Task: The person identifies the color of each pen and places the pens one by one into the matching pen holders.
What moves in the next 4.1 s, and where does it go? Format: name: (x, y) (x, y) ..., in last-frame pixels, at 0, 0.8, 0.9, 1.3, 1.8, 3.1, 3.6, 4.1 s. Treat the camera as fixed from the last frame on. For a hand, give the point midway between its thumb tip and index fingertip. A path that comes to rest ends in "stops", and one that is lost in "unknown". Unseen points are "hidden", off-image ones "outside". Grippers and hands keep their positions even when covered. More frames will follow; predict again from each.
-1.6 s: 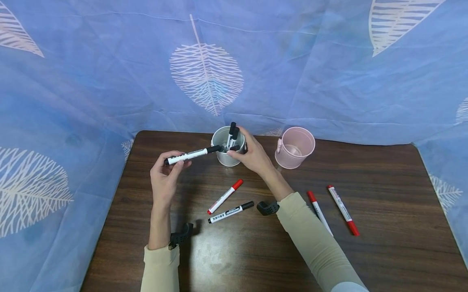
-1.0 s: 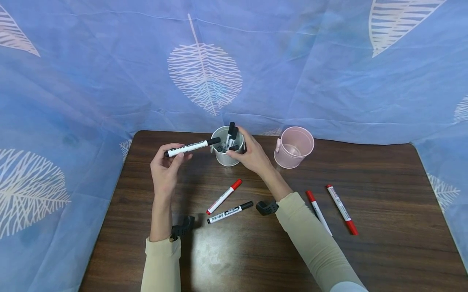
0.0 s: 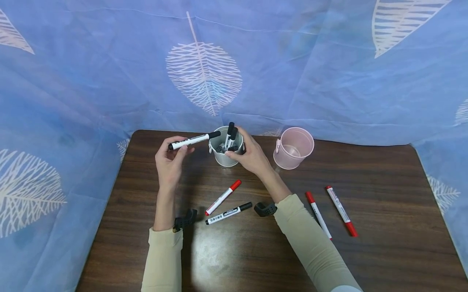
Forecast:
black-capped white marker: (195, 140) (198, 135) (198, 137) (201, 137) (206, 135) (220, 142) stops
left hand: (191, 142) (195, 136) (195, 136) (198, 135) (205, 133) (205, 148) (210, 167) (215, 195)

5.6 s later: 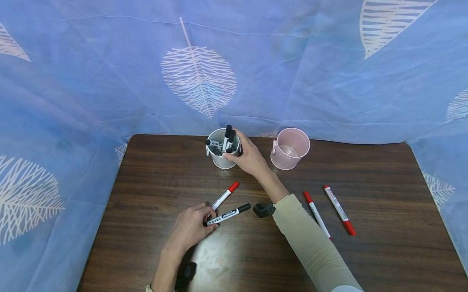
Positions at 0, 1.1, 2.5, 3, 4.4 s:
black-capped white marker: (227, 215) (230, 217) (197, 183) (197, 175) (187, 159)
left hand: (222, 223) (225, 217) (186, 184) (186, 176) (175, 161)

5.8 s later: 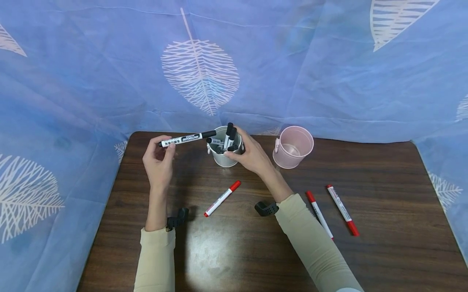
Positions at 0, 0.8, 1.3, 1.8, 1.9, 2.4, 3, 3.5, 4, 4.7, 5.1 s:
black-capped white marker: (187, 139) (190, 134) (192, 131) (199, 130) (201, 130) (204, 131) (222, 135) stops
left hand: (176, 140) (180, 135) (182, 132) (189, 127) (189, 126) (194, 124) (202, 126) (198, 132) (198, 141) (196, 150) (197, 155)

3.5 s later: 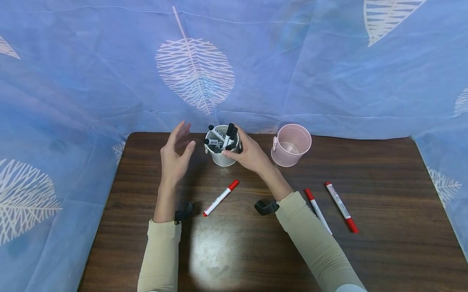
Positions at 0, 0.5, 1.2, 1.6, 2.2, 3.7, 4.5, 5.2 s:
left hand: (194, 131) (194, 140) (193, 150) (195, 155) (197, 158) (202, 172) (207, 179) (209, 187)
right hand: (232, 137) (241, 134) (250, 133) (262, 132) (275, 133) (295, 136) (299, 137) (301, 138)

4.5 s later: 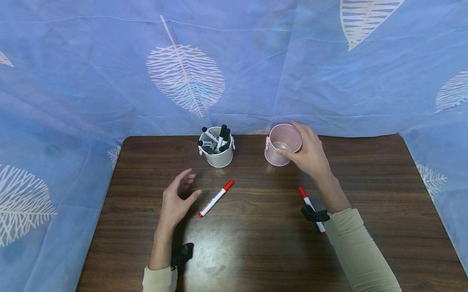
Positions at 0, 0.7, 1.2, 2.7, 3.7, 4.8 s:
red-capped white marker: (216, 199) (216, 199) (216, 199) (217, 198) (216, 201) (212, 177)
left hand: (201, 180) (204, 187) (203, 191) (212, 209) (209, 205) (202, 181)

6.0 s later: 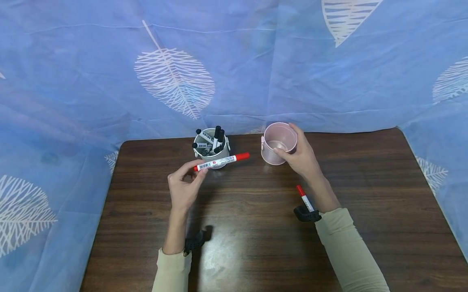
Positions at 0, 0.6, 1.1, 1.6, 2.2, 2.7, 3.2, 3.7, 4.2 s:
red-capped white marker: (222, 161) (231, 155) (237, 150) (244, 145) (256, 140) (257, 137) (262, 137) (265, 136) (268, 141)
left hand: (210, 165) (219, 159) (226, 153) (232, 148) (244, 140) (248, 140) (254, 139) (257, 139) (261, 140)

